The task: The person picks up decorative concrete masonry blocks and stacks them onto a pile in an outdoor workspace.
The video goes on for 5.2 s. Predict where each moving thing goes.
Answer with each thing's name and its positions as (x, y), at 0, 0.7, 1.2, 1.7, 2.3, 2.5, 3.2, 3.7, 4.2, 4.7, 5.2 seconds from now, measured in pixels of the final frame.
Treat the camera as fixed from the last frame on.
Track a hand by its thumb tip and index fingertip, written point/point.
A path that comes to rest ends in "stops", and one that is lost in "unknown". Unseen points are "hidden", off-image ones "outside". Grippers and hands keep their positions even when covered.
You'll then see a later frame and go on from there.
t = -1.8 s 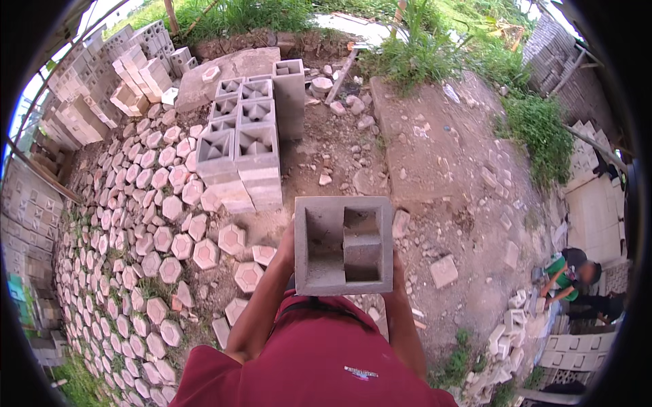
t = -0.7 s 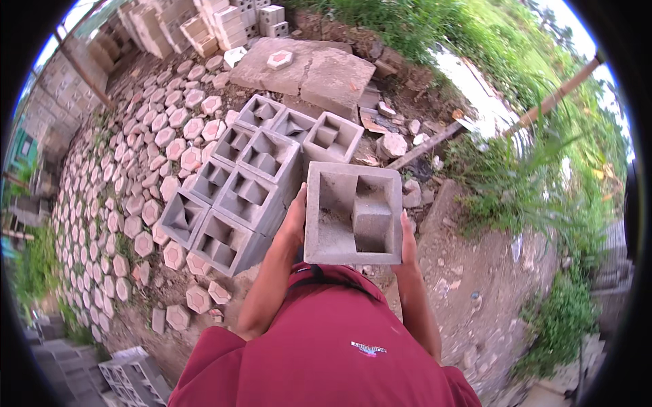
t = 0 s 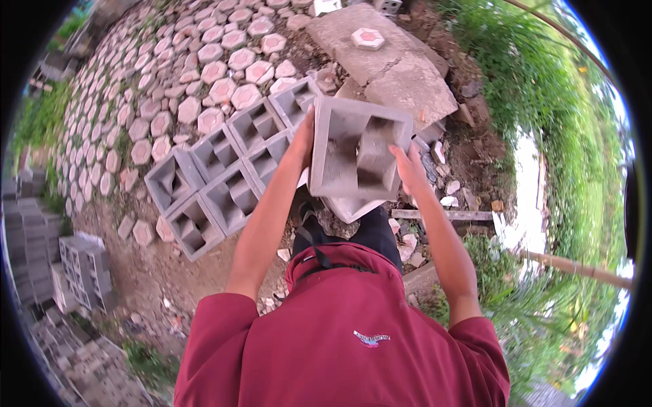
gray square breeze block with curved divider: (360, 149) (341, 123) (335, 134) (334, 136) (333, 136) (330, 136) stops
left hand: (311, 107)/(334, 113) (323, 108)/(305, 98) (311, 126)/(296, 118) (323, 122)/(313, 115) (320, 129)/(311, 118) (319, 151)/(306, 133) (314, 153)/(291, 130) (314, 155)/(294, 138) (314, 155)/(298, 142) (312, 158)/(298, 144) (315, 152)/(298, 138)
right hand: (398, 144)/(395, 141) (359, 116)/(368, 121) (349, 124)/(360, 125) (346, 123)/(356, 123) (345, 127)/(352, 122) (351, 136)/(351, 117) (351, 143)/(350, 122) (352, 144)/(350, 122) (353, 143)/(351, 121) (354, 146)/(350, 123) (350, 140)/(354, 123)

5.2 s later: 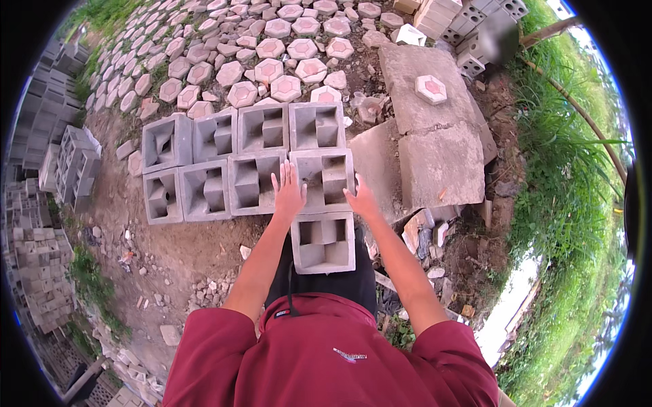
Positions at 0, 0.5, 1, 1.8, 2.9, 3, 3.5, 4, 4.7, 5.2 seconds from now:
left hand: (303, 185)/(292, 165) (277, 227)/(287, 224) (293, 216)/(302, 219) (223, 296)/(229, 287) (107, 272)/(112, 267) (93, 259)/(97, 254) (75, 220)/(78, 217) (54, 201)/(57, 198) (44, 172)/(46, 169) (55, 170)/(58, 168)
right hand: (345, 191)/(360, 174) (351, 231)/(351, 227) (356, 226)/(358, 220) (259, 268)/(258, 257) (103, 237)/(106, 236) (98, 223)/(101, 222) (84, 196)/(87, 195) (58, 170)/(60, 172) (48, 150)/(50, 148) (57, 152)/(59, 147)

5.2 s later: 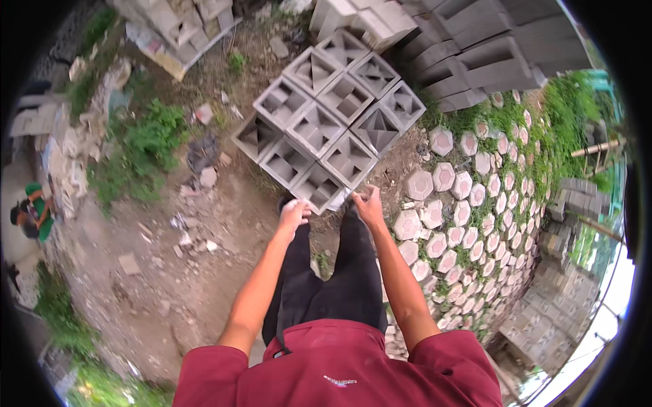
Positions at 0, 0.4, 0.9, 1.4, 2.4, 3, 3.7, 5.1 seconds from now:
gray square breeze block with curved divider: (348, 160) (348, 160) (348, 160) (357, 176) (278, 336) (226, 389) (207, 406) outside
left hand: (305, 197)/(309, 201) (319, 168)/(322, 173) (321, 173)/(330, 174) (328, 190)/(342, 182) (262, 357)/(260, 339) (247, 403)/(238, 385) outside/(225, 403) outside
right hand: (354, 192)/(366, 186) (344, 161)/(354, 147) (341, 166)/(352, 148) (347, 182)/(358, 163) (271, 293)/(269, 294) (186, 363)/(200, 364) (173, 388)/(185, 385) outside

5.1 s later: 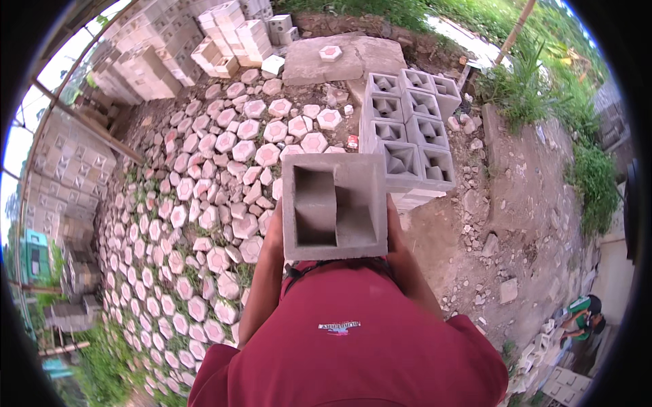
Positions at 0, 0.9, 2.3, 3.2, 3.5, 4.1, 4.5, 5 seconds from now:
gray square breeze block with curved divider: (334, 206) (345, 81) (372, 117) (386, 125) (383, 130) (389, 139) (391, 138) (398, 128)
left hand: (282, 199)/(299, 195) (334, 64)/(341, 73) (381, 108)/(375, 115) (390, 121)/(389, 122) (390, 124)/(385, 125) (393, 125)/(390, 129) (395, 128)/(389, 129) (387, 131)/(386, 134)
right hand: (385, 191)/(359, 193) (380, 97)/(369, 96) (384, 138)/(377, 143) (377, 134)/(376, 149) (371, 137)/(364, 141) (373, 151)/(366, 155) (378, 145)/(373, 150) (372, 140)/(370, 141)

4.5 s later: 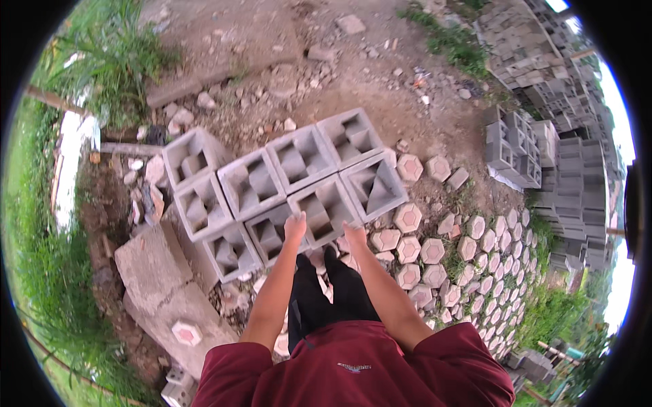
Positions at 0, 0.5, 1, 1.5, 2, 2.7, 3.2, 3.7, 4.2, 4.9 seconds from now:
left hand: (302, 212)/(296, 218) (341, 220)/(339, 219) (422, 210)/(417, 214) (464, 201)/(460, 205) (499, 148)/(496, 153) (526, 135)/(523, 138) (544, 137)/(542, 140) (550, 136)/(549, 139) (534, 151)/(532, 154) (518, 158)/(512, 164)
right hand: (342, 222)/(345, 224) (385, 231)/(379, 233) (446, 227)/(439, 229) (471, 227)/(465, 227) (513, 180)/(508, 181) (540, 155)/(535, 155) (549, 152)/(546, 153) (553, 153)/(551, 157) (542, 162)/(541, 164) (522, 166)/(523, 160)

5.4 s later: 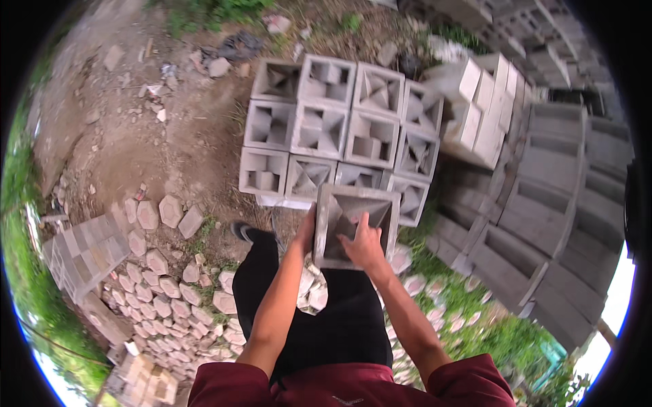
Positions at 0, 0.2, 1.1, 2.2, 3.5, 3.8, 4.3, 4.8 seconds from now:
dark gray breeze block with triangular pattern: (356, 228) (334, 261) (120, 348) (94, 362) (83, 363) (77, 353) (71, 334) (70, 310)
left hand: (316, 203)/(332, 209) (273, 232)/(304, 226) (125, 369)/(121, 355) (110, 381)/(104, 370) (92, 374)/(88, 367) (82, 360)/(79, 353) (69, 335)/(70, 328) (66, 310)/(70, 306)
right hand: (345, 235)/(359, 217) (313, 279)/(327, 256) (96, 304)/(111, 308) (71, 333)/(81, 337) (70, 347)/(75, 349) (67, 340)/(71, 340) (66, 327)/(69, 325) (70, 307)/(75, 304)

